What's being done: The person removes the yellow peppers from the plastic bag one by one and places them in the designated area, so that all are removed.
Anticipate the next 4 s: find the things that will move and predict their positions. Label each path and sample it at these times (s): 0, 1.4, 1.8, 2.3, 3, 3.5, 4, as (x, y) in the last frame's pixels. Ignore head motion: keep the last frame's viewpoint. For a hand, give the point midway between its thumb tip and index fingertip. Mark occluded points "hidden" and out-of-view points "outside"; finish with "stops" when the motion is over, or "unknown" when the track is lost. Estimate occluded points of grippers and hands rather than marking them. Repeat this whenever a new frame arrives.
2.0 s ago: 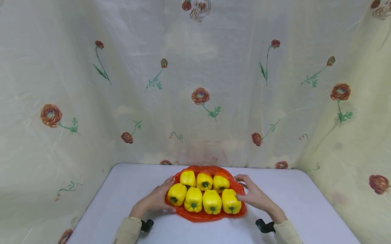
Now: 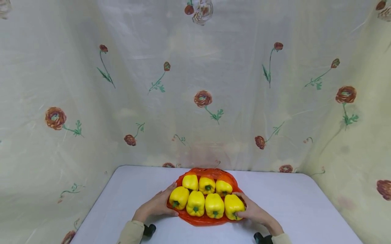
yellow bell pepper: (234, 207) (234, 204) (235, 204) (238, 199) (247, 192) (256, 186) (261, 183)
right hand: (234, 197) (235, 194) (235, 194) (238, 190) (246, 184) (255, 179) (261, 175)

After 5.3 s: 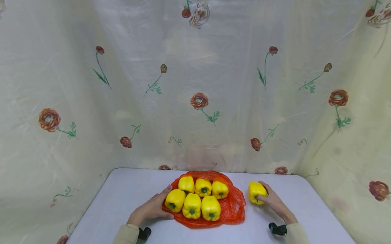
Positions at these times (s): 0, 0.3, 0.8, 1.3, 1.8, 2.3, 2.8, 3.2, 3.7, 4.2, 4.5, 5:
right hand: (257, 185) (257, 186) (257, 186) (258, 185) (263, 182) (263, 178) (258, 175) (250, 176) (240, 179) (231, 182) (227, 184) (220, 188)

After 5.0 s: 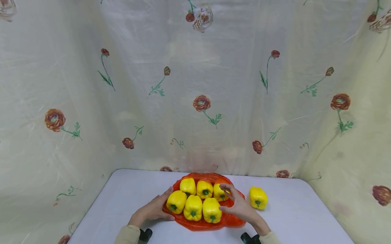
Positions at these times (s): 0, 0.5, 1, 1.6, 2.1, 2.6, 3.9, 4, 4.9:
yellow bell pepper: (212, 210) (212, 210) (212, 211) (213, 211) (213, 211) (213, 210) (215, 205) (216, 204) (228, 196)
right hand: (222, 191) (218, 194) (215, 198) (213, 202) (213, 202) (214, 201) (216, 195) (217, 195) (228, 189)

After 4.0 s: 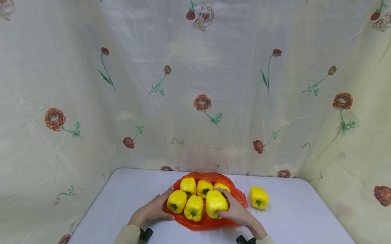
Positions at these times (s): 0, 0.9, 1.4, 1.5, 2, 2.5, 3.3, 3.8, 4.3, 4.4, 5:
yellow bell pepper: (216, 204) (229, 196) (239, 193) (241, 193) (253, 192) (264, 192) (276, 193) (280, 196) (281, 202) (281, 202) (278, 204)
right hand: (217, 195) (228, 189) (238, 185) (240, 185) (252, 183) (261, 184) (273, 185) (278, 186) (279, 192) (279, 192) (276, 194)

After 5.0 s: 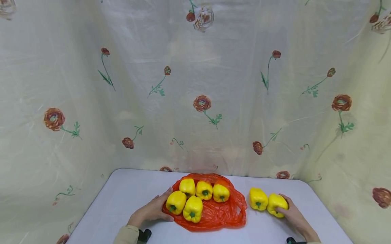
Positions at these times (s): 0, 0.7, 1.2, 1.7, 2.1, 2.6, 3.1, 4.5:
right hand: (275, 195) (277, 194) (280, 194) (282, 191) (282, 185) (271, 180) (253, 181) (208, 194)

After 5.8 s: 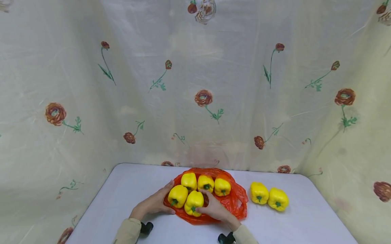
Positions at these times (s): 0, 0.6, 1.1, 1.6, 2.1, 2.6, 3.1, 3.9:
yellow bell pepper: (194, 203) (195, 203) (195, 203) (197, 203) (200, 202) (204, 202) (211, 199) (231, 192)
right hand: (201, 193) (201, 194) (201, 193) (203, 193) (206, 192) (209, 192) (216, 189) (234, 183)

